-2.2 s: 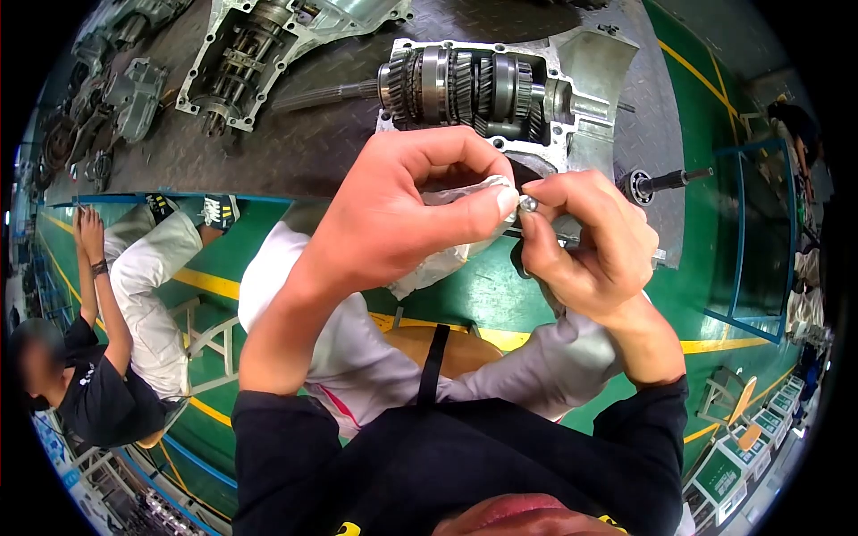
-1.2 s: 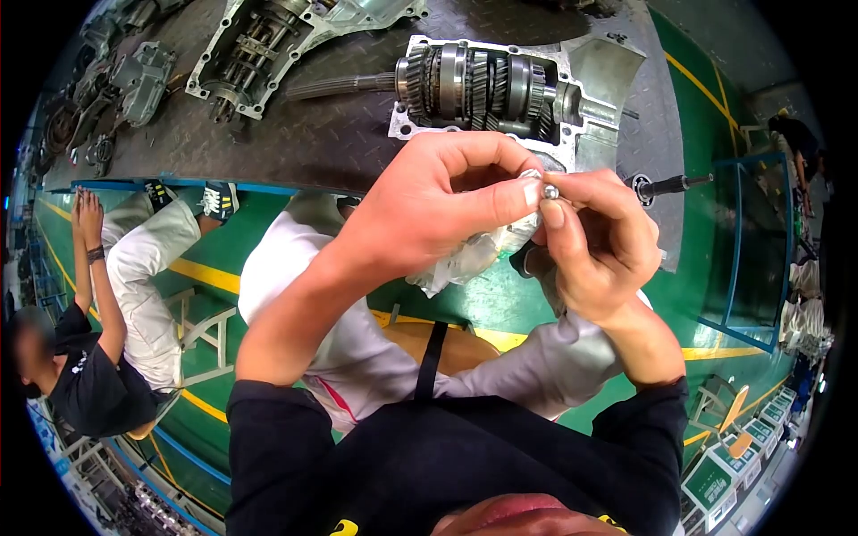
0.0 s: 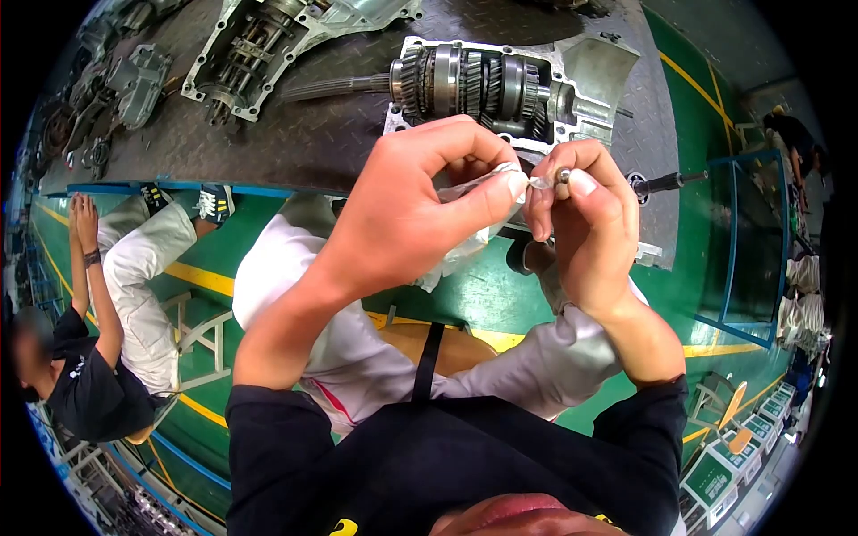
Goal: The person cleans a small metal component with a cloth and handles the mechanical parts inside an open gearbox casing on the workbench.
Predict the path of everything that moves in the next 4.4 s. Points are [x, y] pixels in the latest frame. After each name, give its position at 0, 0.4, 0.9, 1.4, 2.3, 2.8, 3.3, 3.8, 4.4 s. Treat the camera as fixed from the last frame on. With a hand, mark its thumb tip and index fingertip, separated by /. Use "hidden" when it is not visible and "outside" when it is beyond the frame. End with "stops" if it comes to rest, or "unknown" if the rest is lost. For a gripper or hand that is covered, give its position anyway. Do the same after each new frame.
crumpled white translucent cloth: [464, 244] [457, 240] [446, 248] [440, 254] [326, 187] [339, 117] stops
small shiny metal component: [563, 176] [556, 203] hidden hidden hidden hidden hidden hidden hidden
left hand: [508, 189]/[502, 184] [493, 180]/[490, 172] [490, 194]/[482, 185] [485, 204]/[475, 193] [354, 137]/[345, 135] [374, 167]/[371, 141] [450, 213]/[441, 194] [321, 162]/[314, 147] [178, 56]/[201, 47]
right hand: [575, 173]/[547, 170] [567, 184]/[538, 210] [539, 195]/[517, 204] [516, 203]/[510, 204] [471, 294]/[471, 290] [451, 297]/[435, 293] [461, 184]/[432, 174] [358, 150]/[337, 136] [207, 71]/[207, 67]

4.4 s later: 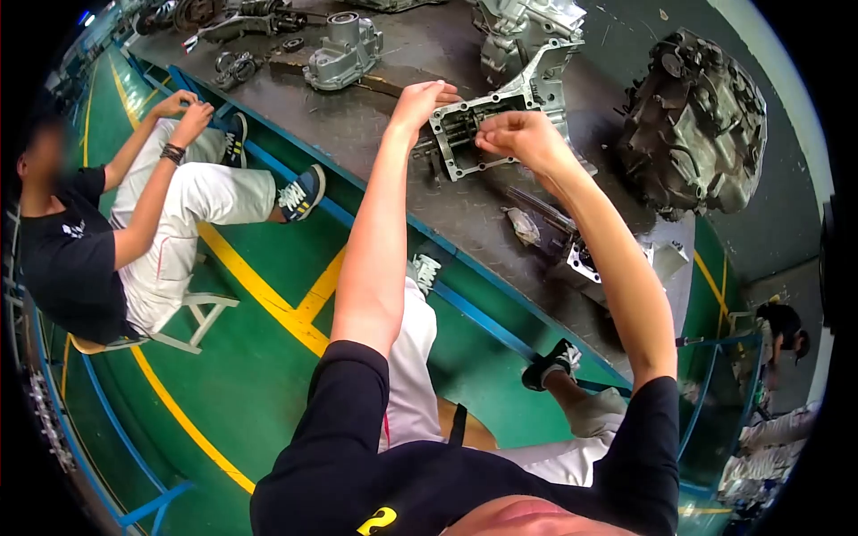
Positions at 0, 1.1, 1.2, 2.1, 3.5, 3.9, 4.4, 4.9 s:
left hand: [440, 81]/[453, 90] [451, 84]/[460, 90] [450, 84]/[458, 90] [457, 92]/[464, 95] [457, 88]/[454, 84] [459, 86]/[445, 77] [456, 82]/[446, 76] [449, 78]/[448, 77]
right hand: [493, 133]/[485, 126] [460, 111]/[462, 97] [459, 112]/[462, 97] [521, 125]/[527, 115] [492, 115]/[476, 122] [492, 118]/[464, 128] [490, 126]/[461, 126] [491, 124]/[462, 121]

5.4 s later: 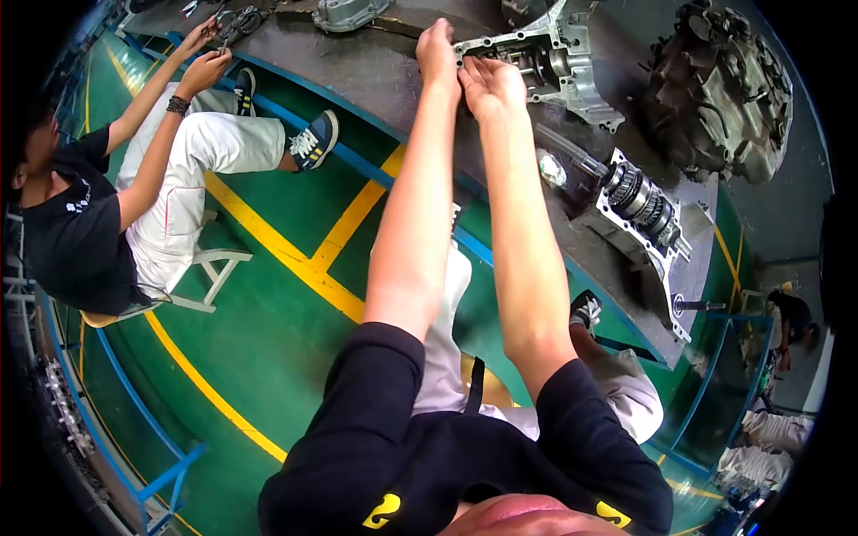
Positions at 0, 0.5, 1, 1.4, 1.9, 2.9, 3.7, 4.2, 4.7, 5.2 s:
left hand: [438, 20]/[446, 22] [329, 194]/[333, 188] [406, 70]/[404, 63] [387, 75]/[380, 72] [391, 71]/[381, 63] [455, 14]/[455, 8] [493, 47]/[492, 35] [496, 49]/[498, 33] [497, 48]/[491, 30] [488, 38]/[485, 33]
right hand: [491, 61]/[478, 57] [510, 257]/[498, 251] [547, 310]/[540, 309] [548, 324]/[545, 319] [465, 341]/[464, 355] [526, 296]/[531, 287] [586, 340]/[586, 328] [590, 341]/[586, 327] [590, 342]/[587, 325] [590, 339]/[584, 320]

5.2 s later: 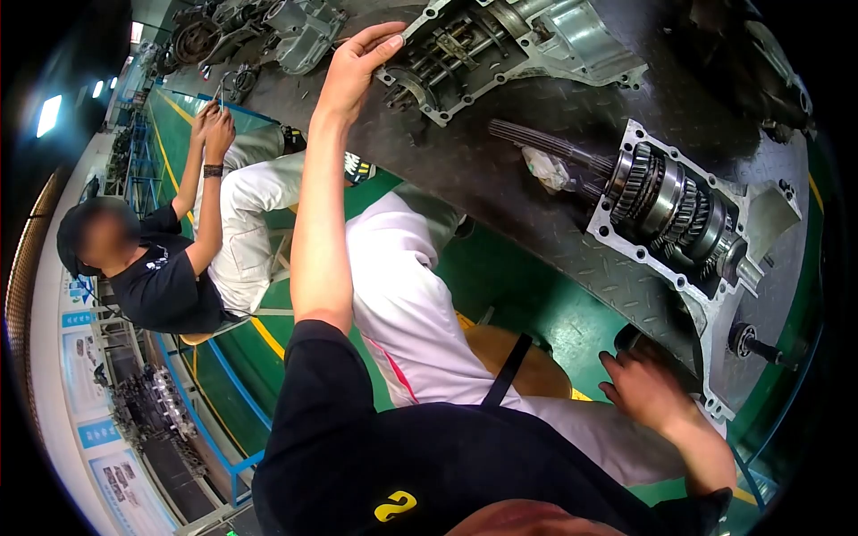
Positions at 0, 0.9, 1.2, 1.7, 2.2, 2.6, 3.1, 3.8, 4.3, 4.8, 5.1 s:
left hand: [396, 38]/[403, 26] [400, 36]/[396, 19] [405, 40]/[398, 20] [408, 41]/[391, 17] [404, 42]/[369, 15] [405, 45]/[364, 15] [408, 44]/[366, 12] [410, 43]/[371, 15] stops

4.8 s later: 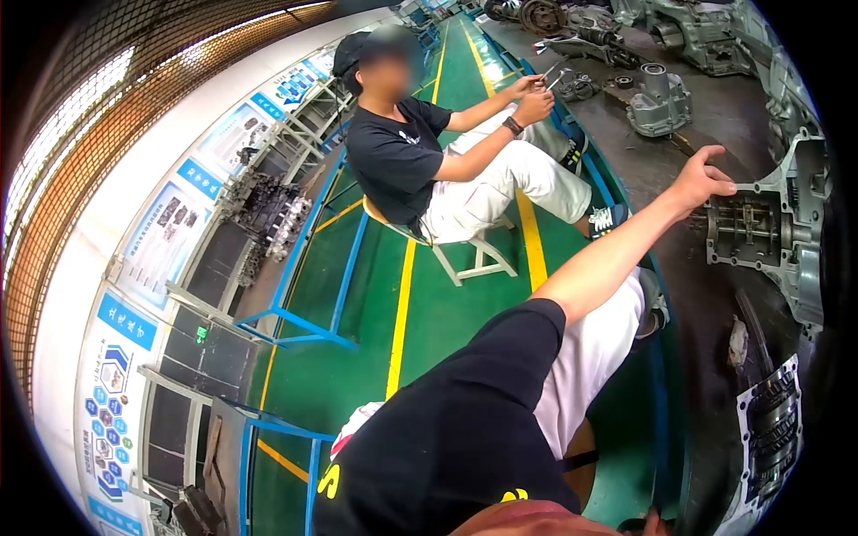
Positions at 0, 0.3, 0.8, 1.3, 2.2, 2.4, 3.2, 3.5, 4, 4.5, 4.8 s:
left hand: [731, 193]/[717, 146] [732, 193]/[720, 151] [733, 190]/[729, 163] [729, 185]/[725, 155] [726, 182]/[720, 153] [727, 183]/[722, 154] [725, 179]/[720, 149] stops

